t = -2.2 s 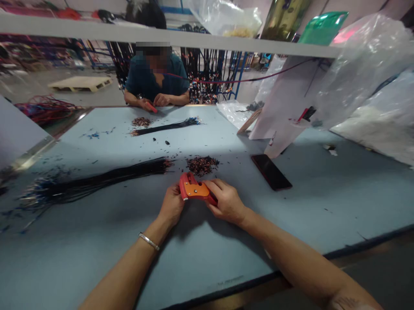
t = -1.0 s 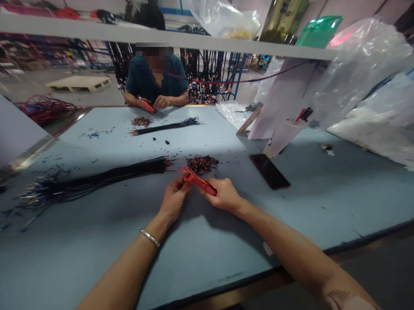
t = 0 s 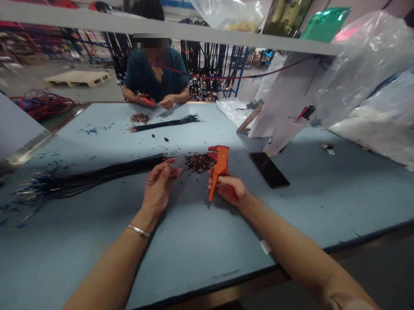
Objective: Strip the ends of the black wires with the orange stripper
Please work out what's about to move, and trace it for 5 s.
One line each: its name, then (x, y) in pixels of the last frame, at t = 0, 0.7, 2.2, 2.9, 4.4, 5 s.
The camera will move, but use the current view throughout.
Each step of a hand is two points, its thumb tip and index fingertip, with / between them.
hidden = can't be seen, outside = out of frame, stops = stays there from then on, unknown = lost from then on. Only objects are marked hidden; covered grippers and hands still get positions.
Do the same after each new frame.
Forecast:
orange wire stripper: (219, 170) (213, 175) (216, 171) (213, 174) stops
short black wire: (172, 175) (158, 198) (189, 186) (181, 188) (193, 191) (197, 193)
left hand: (171, 167)/(169, 168) (170, 173)/(165, 179) (194, 164)/(190, 168) (183, 175)/(184, 173) (194, 192)/(195, 195) (198, 192)/(199, 194)
right hand: (219, 178)/(210, 173) (216, 184)/(205, 179) (218, 178)/(210, 174) (214, 185)/(205, 178) (216, 183)/(206, 177) (208, 192)/(204, 183)

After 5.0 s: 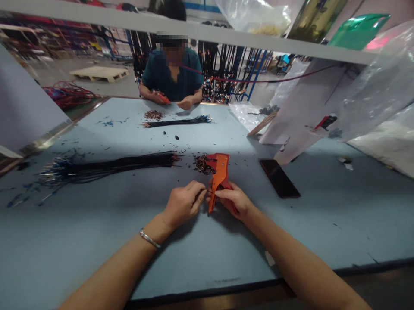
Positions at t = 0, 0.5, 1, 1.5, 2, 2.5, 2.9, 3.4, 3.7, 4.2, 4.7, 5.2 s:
orange wire stripper: (219, 177) (217, 181) (216, 182) (225, 173) (228, 171) (229, 171) (232, 169) (231, 171) (231, 171) (223, 175) (218, 179) (218, 179)
short black wire: (203, 193) (197, 196) (195, 194) (196, 184) (199, 183) (199, 184) (197, 180) (197, 178) (196, 179) (192, 182) (196, 187) (195, 189)
left hand: (205, 192)/(205, 195) (204, 193)/(206, 196) (203, 192)/(206, 196) (198, 185)/(198, 189) (196, 186)/(197, 191) (195, 191)/(199, 191) (190, 184)/(192, 186) (184, 184)/(187, 182) (185, 183)/(186, 185) (178, 185)/(185, 182) (199, 188)/(203, 187) (199, 189)/(200, 193)
right hand: (215, 193)/(211, 183) (218, 200)/(209, 190) (219, 200)/(209, 192) (223, 186)/(216, 179) (226, 184)/(220, 176) (227, 183)/(221, 175) (230, 180)/(226, 173) (230, 179)/(225, 173) (230, 179)/(225, 172) (223, 188)/(216, 180) (220, 194)/(211, 185) (220, 194)/(210, 184)

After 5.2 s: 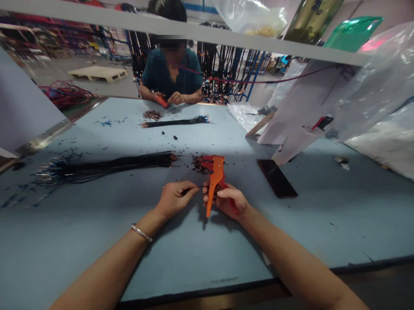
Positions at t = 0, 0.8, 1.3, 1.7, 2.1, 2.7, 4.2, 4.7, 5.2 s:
orange wire stripper: (216, 179) (215, 180) (214, 180) (206, 189) (212, 180) (209, 187) stops
short black wire: (193, 189) (192, 192) (176, 179) (173, 178) (176, 179) stops
left hand: (197, 189)/(198, 193) (197, 190)/(200, 192) (182, 176)/(184, 178) (179, 175)/(182, 174) (183, 176)/(186, 177) (182, 176)/(187, 178) (184, 180)/(186, 182) stops
right hand: (218, 194)/(208, 184) (216, 194)/(207, 184) (216, 195)/(205, 185) (207, 208)/(198, 198) (211, 201)/(205, 190) (212, 205)/(200, 196) (211, 208)/(200, 201) stops

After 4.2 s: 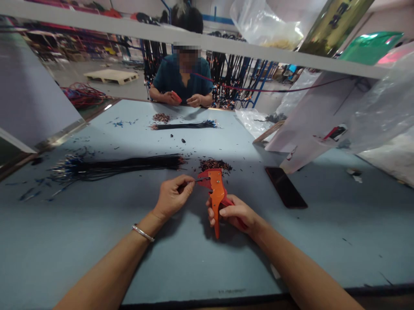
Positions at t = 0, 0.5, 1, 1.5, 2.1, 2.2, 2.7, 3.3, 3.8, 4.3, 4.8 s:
orange wire stripper: (217, 195) (218, 194) (218, 195) (219, 195) (219, 195) (219, 195) (218, 194) (218, 195) (217, 194) (217, 193) (226, 184)
right hand: (220, 214)/(208, 205) (221, 215)/(208, 206) (219, 213)/(209, 207) (220, 212)/(210, 208) (218, 212)/(213, 209) (218, 212)/(213, 209) (215, 210)/(213, 210) (217, 212)/(211, 209) (214, 210)/(213, 211) (213, 206)/(219, 211) (226, 193)/(217, 190)

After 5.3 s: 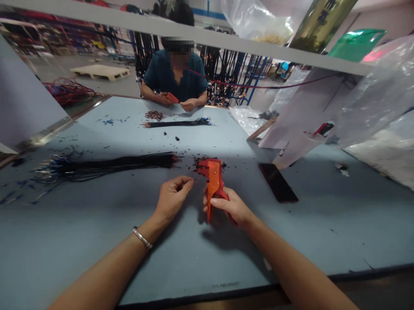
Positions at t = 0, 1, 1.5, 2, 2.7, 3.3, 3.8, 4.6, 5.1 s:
orange wire stripper: (214, 183) (200, 190) (201, 188) (202, 188) (210, 179) (213, 185) (211, 189) stops
short black wire: (186, 183) (183, 192) (183, 191) (184, 191) (187, 183) (179, 180) (183, 179) stops
left hand: (194, 181)/(194, 185) (202, 189)/(201, 189) (203, 190)/(202, 191) (204, 189)/(202, 191) (196, 181)/(196, 184) (188, 176)/(186, 180) (190, 178)/(190, 180) stops
right hand: (210, 200)/(206, 194) (208, 200)/(204, 183) (210, 197)/(205, 186) (211, 197)/(208, 190) (214, 190)/(213, 177) (214, 199)/(207, 195) (213, 204)/(205, 200) (213, 207)/(205, 202) (209, 204)/(206, 203)

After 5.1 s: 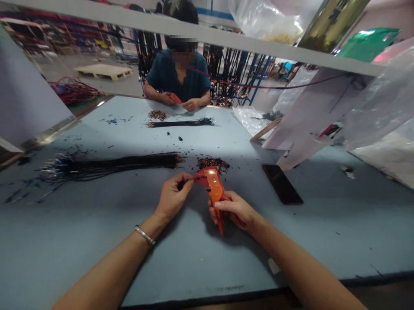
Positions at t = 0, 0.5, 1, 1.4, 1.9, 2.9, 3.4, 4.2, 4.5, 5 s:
right hand: (214, 206)/(210, 205) (213, 205)/(213, 207) (211, 201)/(217, 207) (213, 206)/(211, 207) (217, 208)/(210, 208) (214, 207)/(213, 208) (213, 207)/(214, 210) (210, 208)/(215, 212) (210, 206)/(217, 211) (216, 201)/(212, 200)

